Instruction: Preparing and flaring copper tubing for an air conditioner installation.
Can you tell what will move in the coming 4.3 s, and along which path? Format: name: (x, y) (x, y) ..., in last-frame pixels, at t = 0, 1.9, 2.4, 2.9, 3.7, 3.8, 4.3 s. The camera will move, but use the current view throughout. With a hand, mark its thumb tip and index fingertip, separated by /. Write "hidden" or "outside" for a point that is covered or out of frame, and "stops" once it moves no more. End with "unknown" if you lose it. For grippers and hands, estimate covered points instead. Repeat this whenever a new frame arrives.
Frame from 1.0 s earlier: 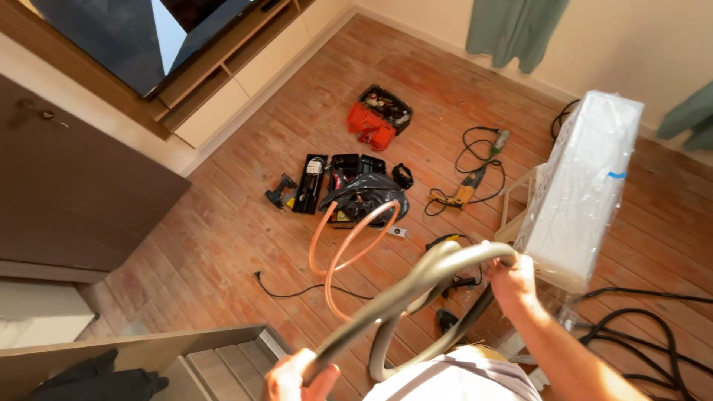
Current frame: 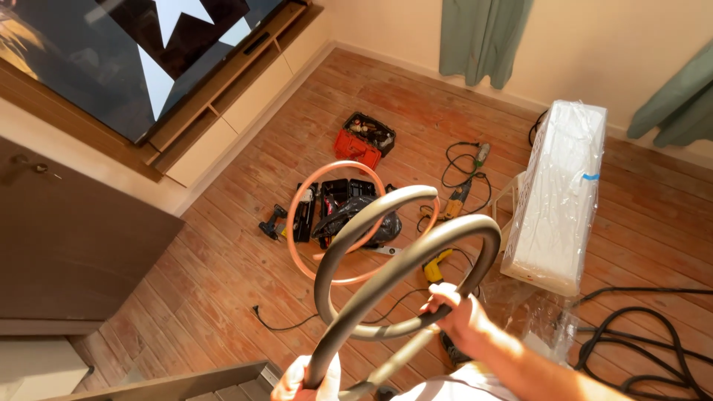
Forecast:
coiled copper tube with grey foam insulation: (384, 273) (380, 270) (370, 312) (367, 331) (376, 333) (366, 328) (306, 318)
left hand: (334, 353)/(332, 361) (348, 348)/(342, 351) unknown
right hand: (437, 283)/(441, 294) (488, 270)/(517, 240) (481, 281)/(488, 270) (437, 350)/(444, 331) (491, 350)/(498, 340) (474, 328)/(484, 321) (390, 336)/(379, 299)

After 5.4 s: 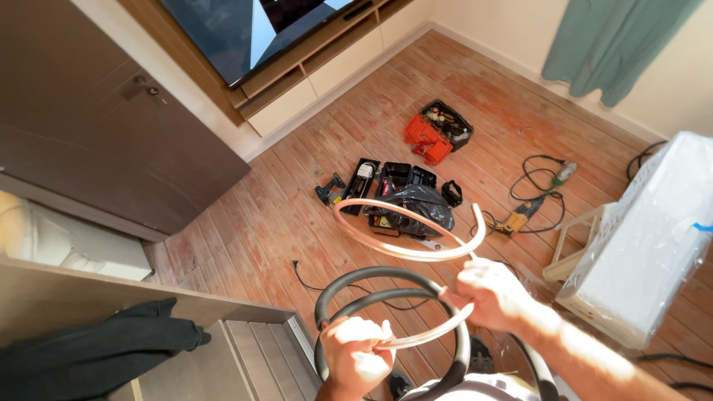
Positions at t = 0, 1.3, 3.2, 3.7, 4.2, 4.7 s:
coiled copper tube with grey foam insulation: (407, 284) (397, 283) (467, 213) (431, 261) (434, 262) (392, 279)
left hand: (389, 326)/(382, 342) (378, 341)/(358, 349) unknown
right hand: (442, 305)/(468, 298) (415, 376)/(444, 356) (442, 194)/(456, 193) (406, 264)/(422, 258) (430, 262)/(450, 257) (409, 283)/(418, 264)

